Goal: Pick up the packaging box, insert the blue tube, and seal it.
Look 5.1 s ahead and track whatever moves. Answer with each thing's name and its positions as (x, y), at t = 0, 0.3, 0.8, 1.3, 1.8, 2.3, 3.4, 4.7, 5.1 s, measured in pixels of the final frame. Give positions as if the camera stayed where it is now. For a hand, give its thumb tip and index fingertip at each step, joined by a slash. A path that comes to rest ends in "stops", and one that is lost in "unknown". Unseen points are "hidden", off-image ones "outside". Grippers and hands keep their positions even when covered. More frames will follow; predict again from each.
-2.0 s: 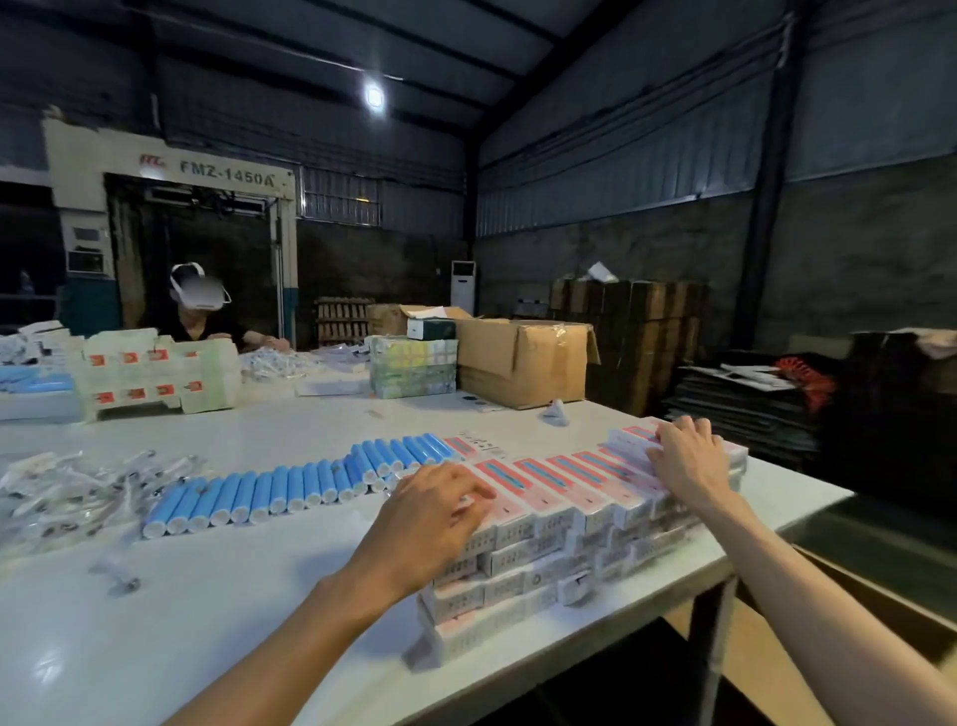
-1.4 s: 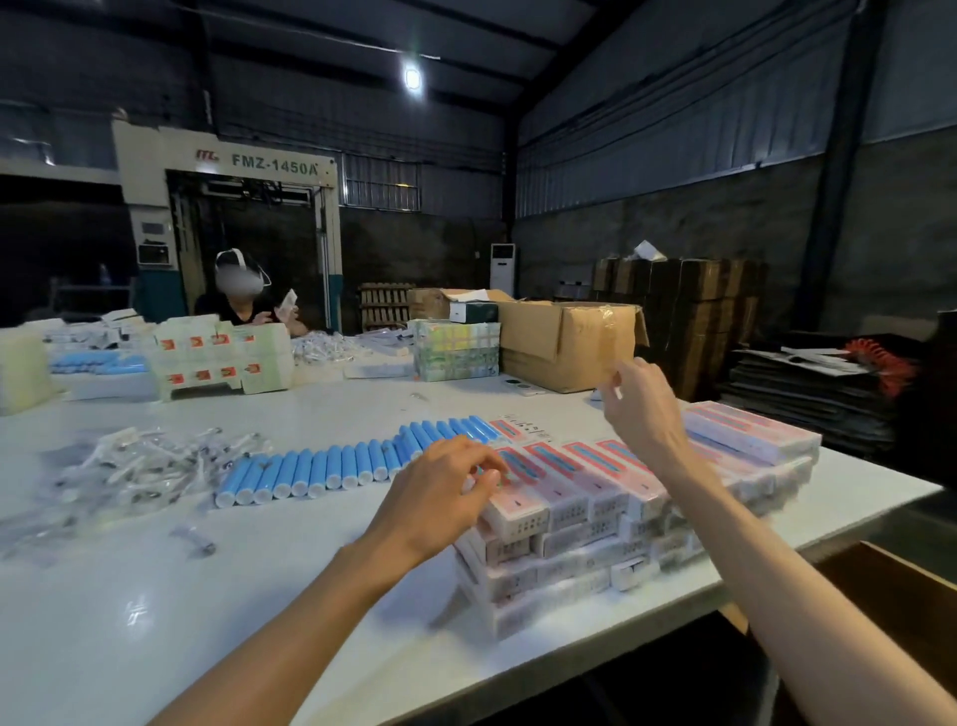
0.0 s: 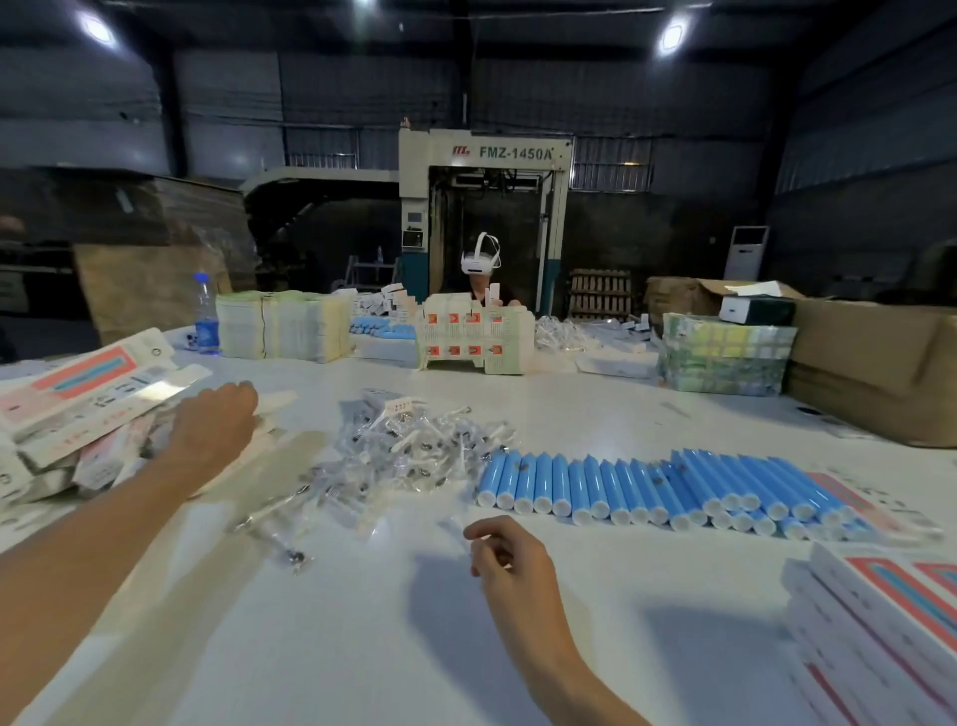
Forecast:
white and pink packaging box: (239, 434) (370, 450) (481, 513) (491, 524) (487, 532) (493, 543) (392, 514) (484, 537) (486, 544)
blue tube: hidden hidden hidden hidden (679, 477) (553, 374) hidden hidden hidden
brush head in clear wrapper: hidden hidden hidden hidden hidden hidden (471, 445) (535, 394) hidden
left hand: (247, 408)/(239, 399) (383, 426)/(368, 430) (494, 500)/(478, 477) (504, 512)/(494, 482) (499, 513)/(492, 488) (515, 526)/(503, 497) (381, 487)/(382, 494) (510, 511)/(486, 491) (507, 511)/(491, 487)
right hand: (482, 553)/(461, 544) (483, 553)/(463, 544) (605, 486)/(602, 473) (680, 490)/(693, 466) (669, 477)/(683, 443) (543, 371)/(633, 287) (464, 456)/(467, 452) (556, 377)/(564, 351) (478, 431)/(487, 427)

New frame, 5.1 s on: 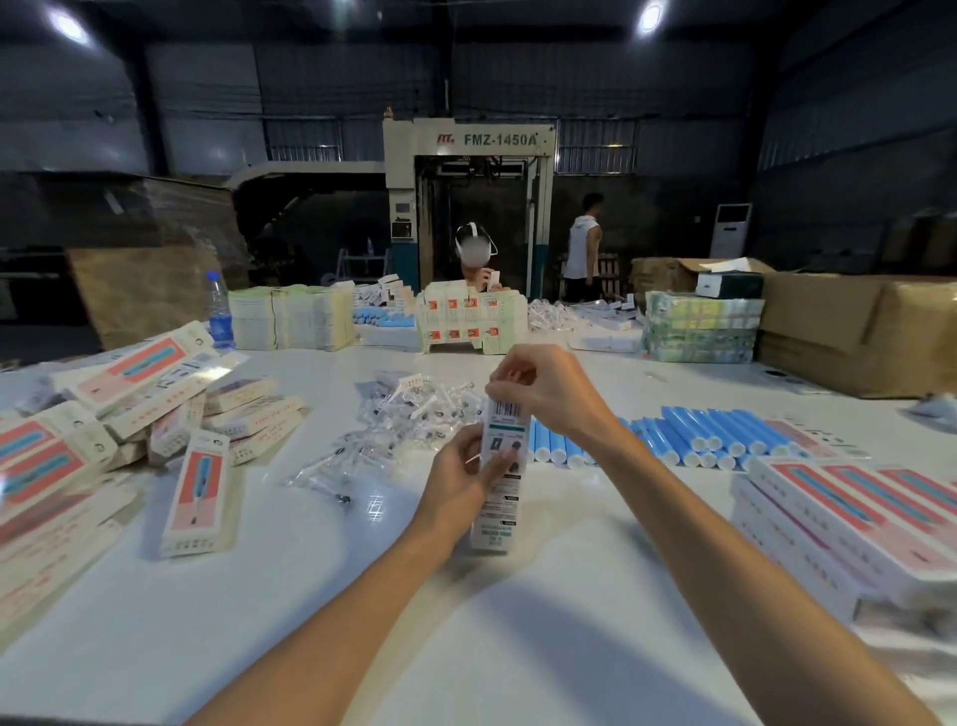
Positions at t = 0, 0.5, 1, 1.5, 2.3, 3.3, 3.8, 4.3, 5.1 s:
white and pink packaging box: (499, 473) (498, 464) (499, 478) (500, 479) (499, 481) (499, 482) (525, 472) (824, 395) outside
left hand: (514, 446)/(501, 431) (505, 442)/(479, 382) (515, 447)/(489, 395) (513, 450)/(492, 395) (514, 450)/(480, 391) (518, 449)/(491, 401) (529, 445)/(502, 395) (738, 461)/(736, 404) (838, 544)/(855, 535)
right hand: (489, 385)/(496, 382) (512, 421)/(515, 384) (518, 397)/(511, 403) (518, 384)/(518, 382) (510, 400)/(508, 400) (507, 413)/(506, 405) (539, 422)/(551, 386) (821, 395)/(818, 389) outside

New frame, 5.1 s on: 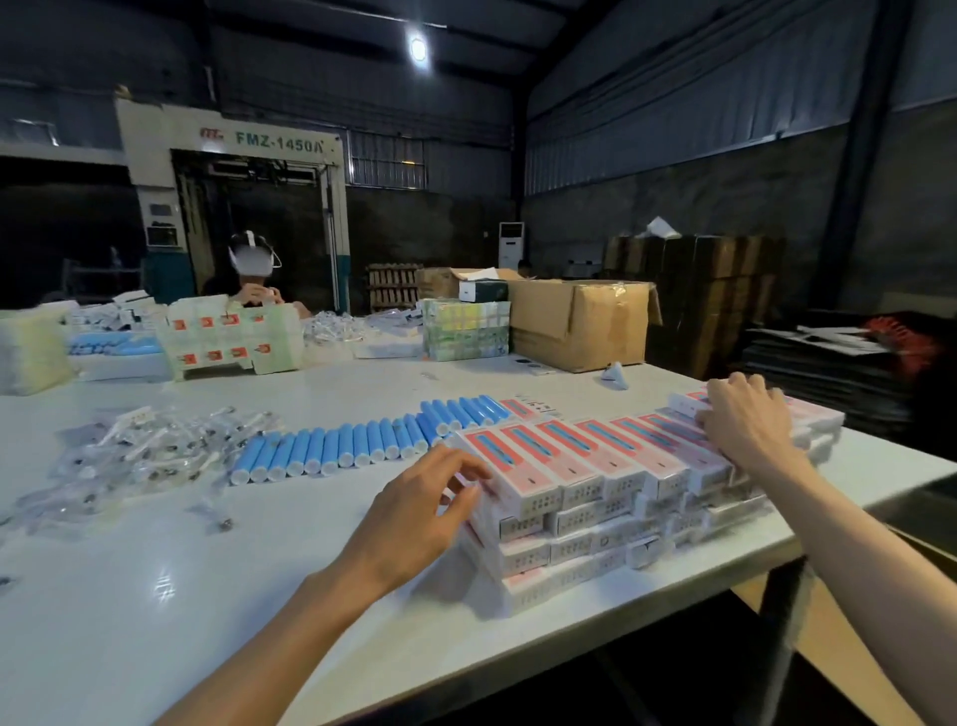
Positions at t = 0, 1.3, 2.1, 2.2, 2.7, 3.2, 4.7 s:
white and pink packaging box: hidden outside (169, 478) (165, 478) (171, 473) (206, 469) (203, 488)
blue tube: hidden hidden hidden hidden hidden (443, 419) (231, 392)
left hand: (484, 486)/(491, 476) outside (207, 474)/(148, 460) (203, 457)/(154, 459) (145, 445)/(149, 451) (203, 449)/(200, 444) (208, 452)/(212, 444)
right hand: (708, 413)/(723, 398) (260, 552)/(244, 555) (297, 493)/(296, 485) (311, 462)/(316, 454) (398, 426)/(419, 397) (410, 423)/(430, 408) (227, 401)/(230, 365)

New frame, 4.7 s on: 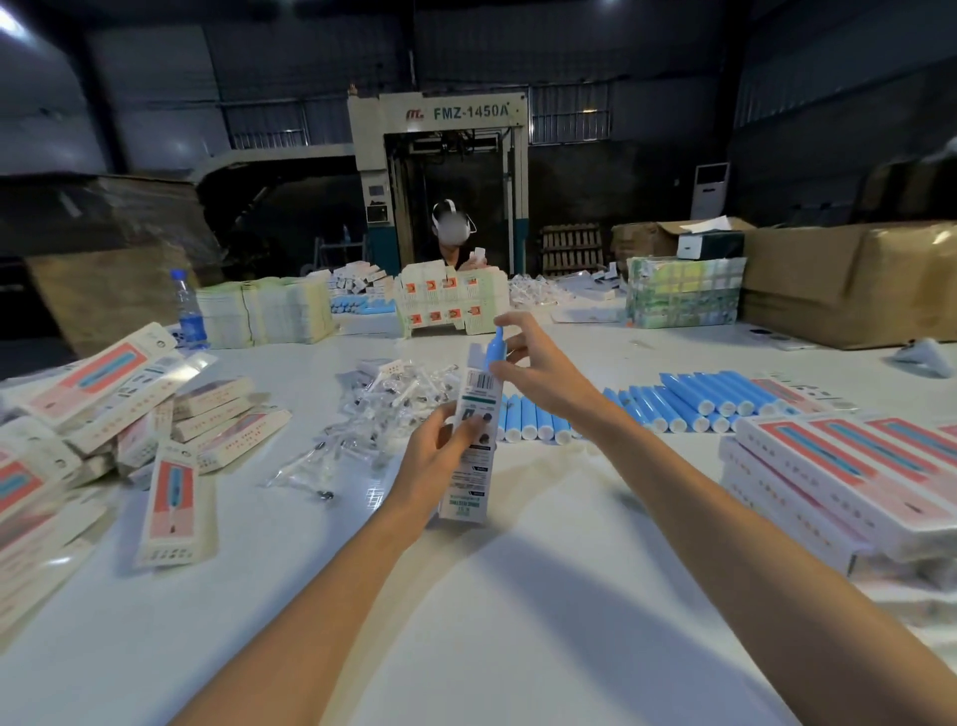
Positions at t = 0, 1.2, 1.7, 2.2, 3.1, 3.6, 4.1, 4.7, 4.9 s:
white and pink packaging box: (473, 445) (491, 443) (501, 447) (499, 448) (503, 461) (505, 465) stops
brush head in clear wrapper: hidden (564, 353) (498, 341) hidden hidden hidden hidden hidden hidden
left hand: (479, 411)/(477, 402) (493, 428)/(483, 416) (507, 430)/(498, 419) (503, 425)/(495, 412) (512, 430)/(487, 379) (515, 435)/(491, 381) (513, 437)/(488, 383) (520, 433)/(492, 373) (513, 439)/(494, 382)
right hand: (493, 362)/(493, 326) (563, 359)/(577, 327) (492, 349)/(488, 325) (505, 380)/(502, 347) (523, 362)/(524, 368) (521, 367)/(522, 371) (516, 375)/(513, 377) (521, 392)/(510, 383) (516, 400)/(508, 382)

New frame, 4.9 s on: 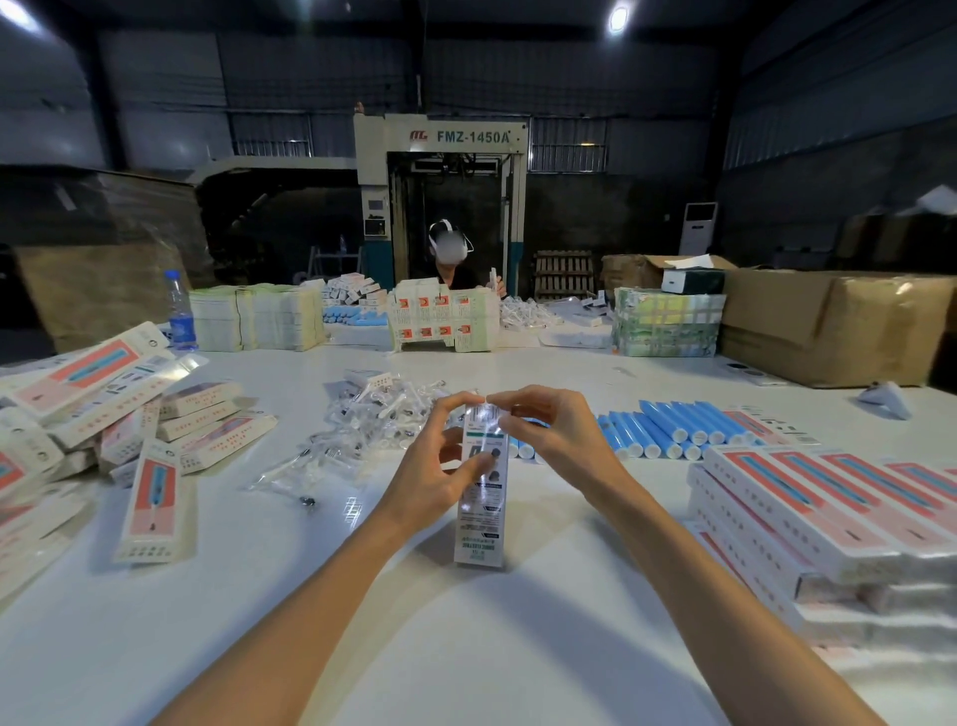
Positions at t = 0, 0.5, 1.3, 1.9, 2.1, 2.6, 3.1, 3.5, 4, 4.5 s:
white and pink packaging box: (481, 485) (504, 476) outside hidden hidden hidden hidden hidden hidden hidden
white and pink packaging box: (224, 442) (224, 442) (224, 442) (224, 442) (224, 442) (224, 442) (246, 425) (393, 394) (430, 453) (447, 449)
left hand: (494, 454)/(479, 399) (495, 449)/(470, 402) (563, 545)/(583, 554) (567, 550)/(588, 559) (553, 552)/(578, 558) (329, 426)/(329, 415) (264, 424)/(238, 422) (385, 365)/(397, 385) (410, 425)/(439, 431) (440, 425)/(456, 424)
right hand: (500, 417)/(493, 400) (507, 444)/(483, 451) outside outside (747, 408)/(733, 396) (522, 493)/(505, 477) (506, 493)/(489, 482) (515, 485)/(499, 472) (612, 412)/(641, 388) (637, 421)/(652, 408)

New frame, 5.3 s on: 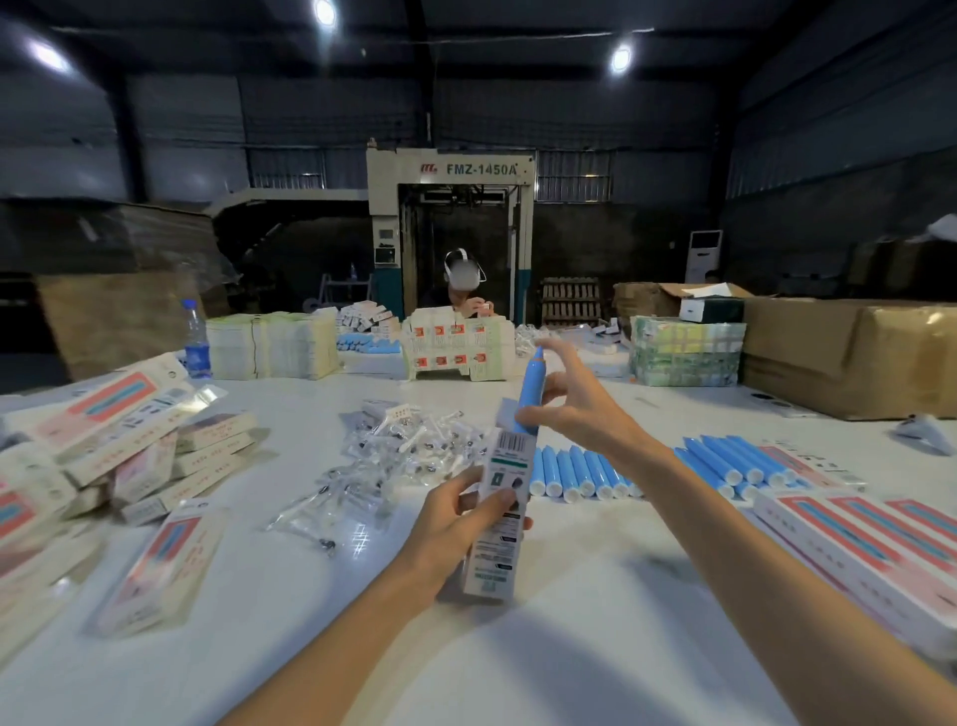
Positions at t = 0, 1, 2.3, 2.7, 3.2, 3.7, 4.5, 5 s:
white and pink packaging box: (499, 509) (384, 473) (475, 490) (503, 507) (498, 508) (508, 506) (507, 514) (503, 514)
brush head in clear wrapper: hidden (442, 451) (529, 392) (533, 388) hidden hidden hidden hidden
left hand: (517, 489)/(506, 471) (379, 454)/(385, 456) (489, 469)/(477, 460) (517, 489)/(506, 474) (511, 485)/(501, 474) (513, 482)/(482, 412) (520, 494)/(497, 428) (517, 490)/(495, 423)
right hand: (516, 410)/(531, 346) (458, 470)/(440, 454) (548, 396)/(543, 371) (527, 387)/(539, 363) (517, 419)/(510, 405) (519, 465)/(518, 425) (522, 413)/(523, 405) (518, 414)/(518, 423)

